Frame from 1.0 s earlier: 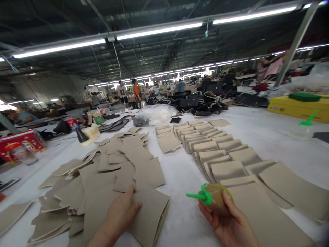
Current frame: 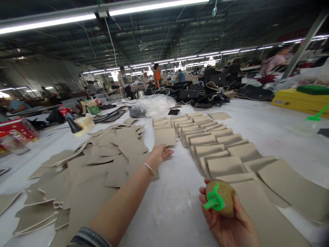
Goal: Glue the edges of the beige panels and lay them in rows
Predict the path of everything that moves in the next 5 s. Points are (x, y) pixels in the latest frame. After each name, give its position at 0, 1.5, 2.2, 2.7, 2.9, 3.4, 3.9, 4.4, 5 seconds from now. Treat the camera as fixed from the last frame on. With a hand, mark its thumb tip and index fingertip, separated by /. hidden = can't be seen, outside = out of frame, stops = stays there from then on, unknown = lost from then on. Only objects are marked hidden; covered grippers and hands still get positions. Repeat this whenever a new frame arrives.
glue bottle with green nozzle: (220, 198) (216, 198) (216, 199) (213, 204) (212, 204) (183, 201) (182, 198) (186, 199) (185, 202)
beige panel: (139, 165) (129, 190) (135, 194) (138, 195) (137, 196) (135, 198) stops
left hand: (165, 140)/(166, 142) (122, 188)/(129, 191) unknown
right hand: (229, 191)/(212, 181) (225, 191)/(214, 181) (224, 195)/(222, 188) (221, 198)/(217, 188) (213, 202)/(211, 184) (176, 206)/(183, 182) (175, 201)/(182, 180) (180, 201)/(186, 181) (180, 206)/(186, 186)

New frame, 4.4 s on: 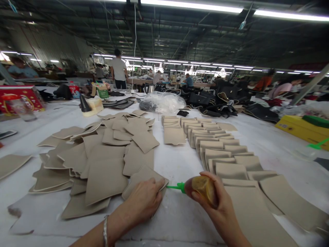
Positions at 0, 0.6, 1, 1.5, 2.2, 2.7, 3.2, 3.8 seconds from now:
glue bottle with green nozzle: (200, 189) (199, 192) (197, 203) (197, 209) (198, 209) (199, 210) (201, 194) (201, 190)
right hand: (195, 190)/(201, 175) (195, 194)/(200, 179) (195, 203)/(198, 186) (194, 213)/(198, 193) (196, 214)/(200, 193) (195, 214)/(201, 195) (198, 196)/(204, 180) (196, 192)/(203, 177)

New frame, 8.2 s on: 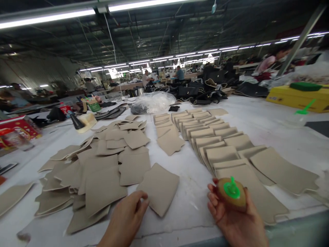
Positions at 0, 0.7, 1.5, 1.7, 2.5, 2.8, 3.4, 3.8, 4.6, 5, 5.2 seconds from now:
glue bottle with green nozzle: (231, 193) (228, 196) (192, 184) (188, 184) (192, 182) (193, 181) (194, 185) (195, 188) (195, 195) (194, 200) (194, 203)
beige panel: (158, 188) (152, 177) hidden hidden (145, 183) (145, 182) (145, 182) (145, 181) (146, 183) stops
left hand: (148, 199)/(149, 199) (162, 192)/(166, 186) unknown
right hand: (242, 186)/(218, 180) (238, 190)/(221, 183) (185, 189)/(191, 169) (183, 189)/(185, 170) (187, 187)/(190, 168) (187, 184)/(192, 167) (188, 188)/(192, 170) (189, 188)/(194, 172) (190, 200)/(194, 181) (190, 206)/(193, 185) (191, 209)/(193, 186)

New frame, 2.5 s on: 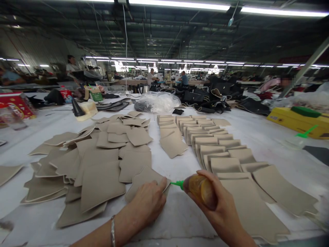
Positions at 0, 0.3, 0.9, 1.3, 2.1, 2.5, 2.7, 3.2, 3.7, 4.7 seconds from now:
glue bottle with green nozzle: (199, 189) (201, 188) (200, 192) (202, 195) (201, 202) (200, 208) (200, 212) (202, 208) (202, 200) (204, 187)
right hand: (193, 193)/(198, 174) (193, 191)/(200, 174) (194, 195)/(199, 177) (195, 195)/(201, 179) (196, 208)/(200, 188) (197, 214)/(200, 192) (197, 217)/(199, 193) (198, 214)/(202, 192) (197, 205)/(203, 186) (199, 190)/(206, 174)

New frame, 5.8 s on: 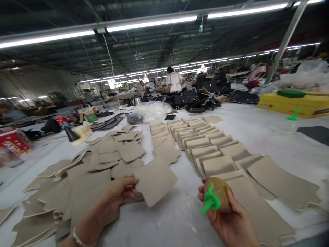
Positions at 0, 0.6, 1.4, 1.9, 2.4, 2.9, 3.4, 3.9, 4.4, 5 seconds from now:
glue bottle with green nozzle: (217, 196) (222, 196) hidden hidden (215, 199) (215, 209) (201, 212) (186, 215) (188, 215) (192, 221)
beige panel: (155, 180) (169, 158) (170, 154) (169, 157) stops
beige panel: (131, 151) (131, 151) (131, 151) (125, 154) (143, 211) (141, 212) (137, 207) stops
left hand: (140, 181)/(136, 183) (172, 170)/(170, 176) (155, 161)/(162, 149) (139, 155)/(136, 153) (149, 239)/(156, 216) (149, 241)/(155, 222) (147, 215)/(160, 206) (147, 217)/(159, 211) (150, 219)/(158, 213) (150, 220)/(161, 210)
right hand: (222, 191)/(208, 182) (231, 191)/(213, 182) unknown

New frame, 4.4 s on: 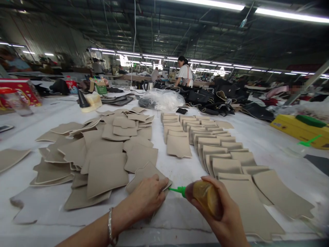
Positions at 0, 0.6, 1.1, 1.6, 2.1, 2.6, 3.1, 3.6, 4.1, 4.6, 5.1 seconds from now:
glue bottle with green nozzle: (203, 197) (205, 202) (203, 201) (204, 204) (198, 216) (199, 221) (198, 223) (200, 226) (203, 209) (206, 211) (206, 204)
left hand: (160, 192)/(167, 190) (161, 193)/(169, 188) (161, 192)/(170, 186) (162, 189)/(171, 182) stops
right hand: (195, 196)/(203, 179) (199, 202)/(206, 185) (199, 200)/(206, 186) (200, 206)/(205, 190) (196, 218)/(200, 197) (197, 224)/(202, 201) (195, 226)/(201, 202) (198, 230)/(202, 205) (198, 212)/(205, 195) (201, 211)/(207, 193) (200, 206)/(207, 188)

